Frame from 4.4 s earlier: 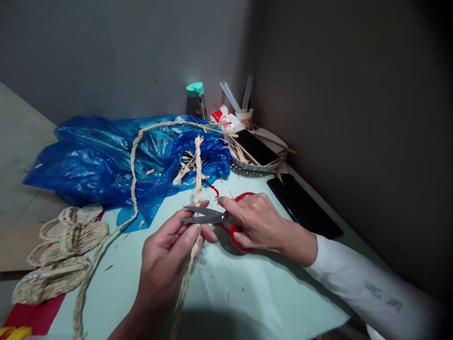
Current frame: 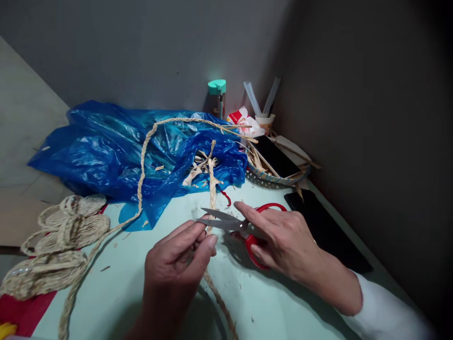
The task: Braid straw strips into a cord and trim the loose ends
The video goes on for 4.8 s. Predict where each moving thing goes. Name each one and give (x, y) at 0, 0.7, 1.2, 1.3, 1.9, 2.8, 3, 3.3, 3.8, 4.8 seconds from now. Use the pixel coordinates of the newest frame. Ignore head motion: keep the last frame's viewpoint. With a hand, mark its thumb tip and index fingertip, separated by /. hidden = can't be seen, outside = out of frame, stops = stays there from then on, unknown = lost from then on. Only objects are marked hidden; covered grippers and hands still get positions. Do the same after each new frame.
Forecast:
red-handled scissors: (244, 227) (254, 220) (247, 228) (247, 228) (257, 212) (264, 220) (265, 213) (257, 219) (257, 217) (262, 221)
long braided straw cord: (210, 231) (208, 238) (210, 242) (210, 242) (216, 236) (231, 241) (233, 244) (233, 249) (232, 246) (234, 249)
left hand: (211, 236)/(216, 243) (210, 235)/(208, 232) (213, 235)/(219, 233) (211, 234)/(219, 236) (216, 240)/(221, 223) (231, 245)/(238, 256) (232, 246)/(236, 255) (240, 253)/(242, 261) (233, 249)/(240, 267) (238, 254)/(242, 265)
right hand: (255, 233)/(238, 207) (240, 230)/(244, 214) (256, 232)/(241, 213) (259, 232)/(242, 214) (253, 219)/(251, 219) (239, 239)/(245, 220) (241, 240)/(243, 211) (235, 244)/(244, 220) (236, 242)/(251, 223) (240, 245)/(253, 226)

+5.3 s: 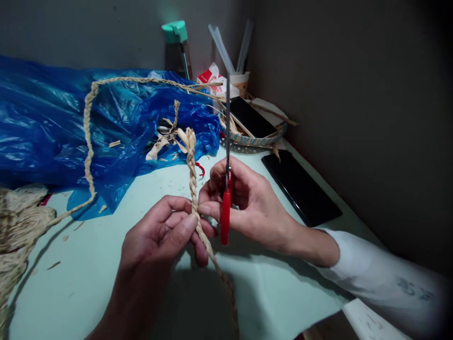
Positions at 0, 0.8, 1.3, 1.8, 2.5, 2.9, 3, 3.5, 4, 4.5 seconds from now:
red-handled scissors: (228, 177) (233, 172) (247, 162) (243, 167) (236, 180) (221, 189) (220, 197) (211, 217) (223, 231) (237, 243)
long braided straw cord: (197, 219) (197, 216) (201, 217) (197, 220) (186, 266) (162, 270) (146, 272) (149, 315) (160, 287) (164, 299)
left hand: (196, 210)/(197, 215) (205, 220)/(199, 214) (206, 218)/(203, 223) (204, 217)/(203, 220) (205, 218)/(202, 238) (176, 212)/(183, 226) (167, 208)/(174, 222) (173, 204)/(178, 214) (194, 216)/(196, 232) (201, 230)/(207, 242)
right hand: (199, 210)/(221, 190) (200, 204)/(217, 174) (207, 187)/(220, 156) (203, 206)/(205, 165) (198, 208)/(206, 177) (195, 217)/(200, 190) (194, 232)/(203, 205) (188, 253)/(203, 225) (220, 239)/(228, 241) (244, 248)/(240, 254)

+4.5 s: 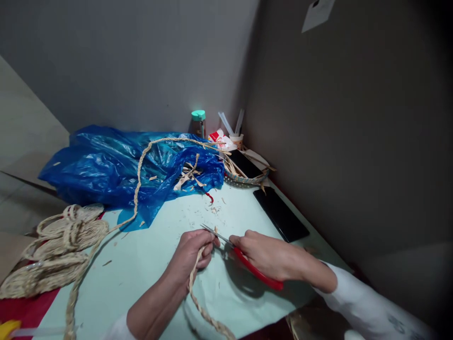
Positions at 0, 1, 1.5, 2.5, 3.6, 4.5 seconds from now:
red-handled scissors: (237, 250) (248, 256) (250, 205) (246, 201) stops
long braided straw cord: (192, 279) (199, 285) (173, 270) (130, 270) (125, 308) (142, 299)
left hand: (215, 235)/(218, 245) (228, 238)/(228, 249) (164, 192)/(162, 197) (44, 174)/(34, 176) (67, 193)/(51, 209) (95, 194)/(88, 203)
right hand: (241, 250)/(239, 258) (237, 263)/(251, 271) (253, 214)/(253, 206) (212, 220)/(210, 201) (221, 237)/(219, 213) (227, 273)/(218, 238)

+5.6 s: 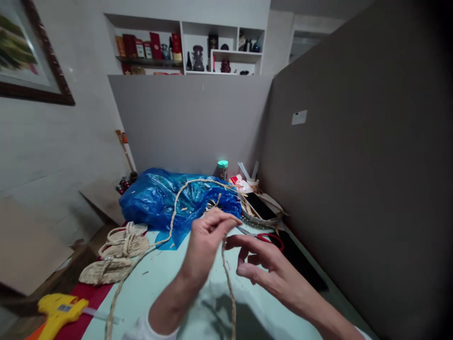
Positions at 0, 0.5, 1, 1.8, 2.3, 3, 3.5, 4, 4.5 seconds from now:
long braided straw cord: (228, 274) (263, 249) (244, 226) (237, 235) (225, 216) (253, 162) (244, 155) (226, 165) (219, 177)
left hand: (235, 221)/(239, 225) (246, 300)/(252, 310) (204, 274)/(215, 270) (223, 233)/(230, 236) (209, 224)/(214, 224) (189, 168)/(193, 166) unknown

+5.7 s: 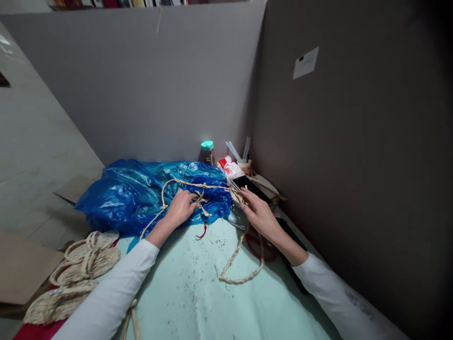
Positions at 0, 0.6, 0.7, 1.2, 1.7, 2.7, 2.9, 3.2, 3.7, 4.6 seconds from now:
long braided straw cord: (212, 186) (204, 187) (203, 187) (198, 190) stops
short straw braid with loose ends: (200, 201) (199, 208) (199, 208) (210, 219) (225, 224) (212, 262) (206, 259) (200, 248) (203, 243) (199, 248)
left hand: (200, 202)/(199, 196) (198, 210)/(197, 205) (196, 209)/(197, 207) (203, 219)/(208, 220) (199, 209)/(204, 212) (182, 244)/(203, 234) (178, 244)/(196, 232) (181, 242)/(190, 239) (199, 252)/(207, 273) (195, 242)/(202, 240)
right hand: (242, 204)/(236, 192) (243, 205)/(235, 200) (243, 204)/(235, 200) (218, 228)/(212, 218) (223, 222)/(221, 223) (213, 265)/(219, 282) (207, 266)/(208, 281) (207, 252)/(201, 268) (208, 240)/(210, 246) (205, 248)/(209, 250)

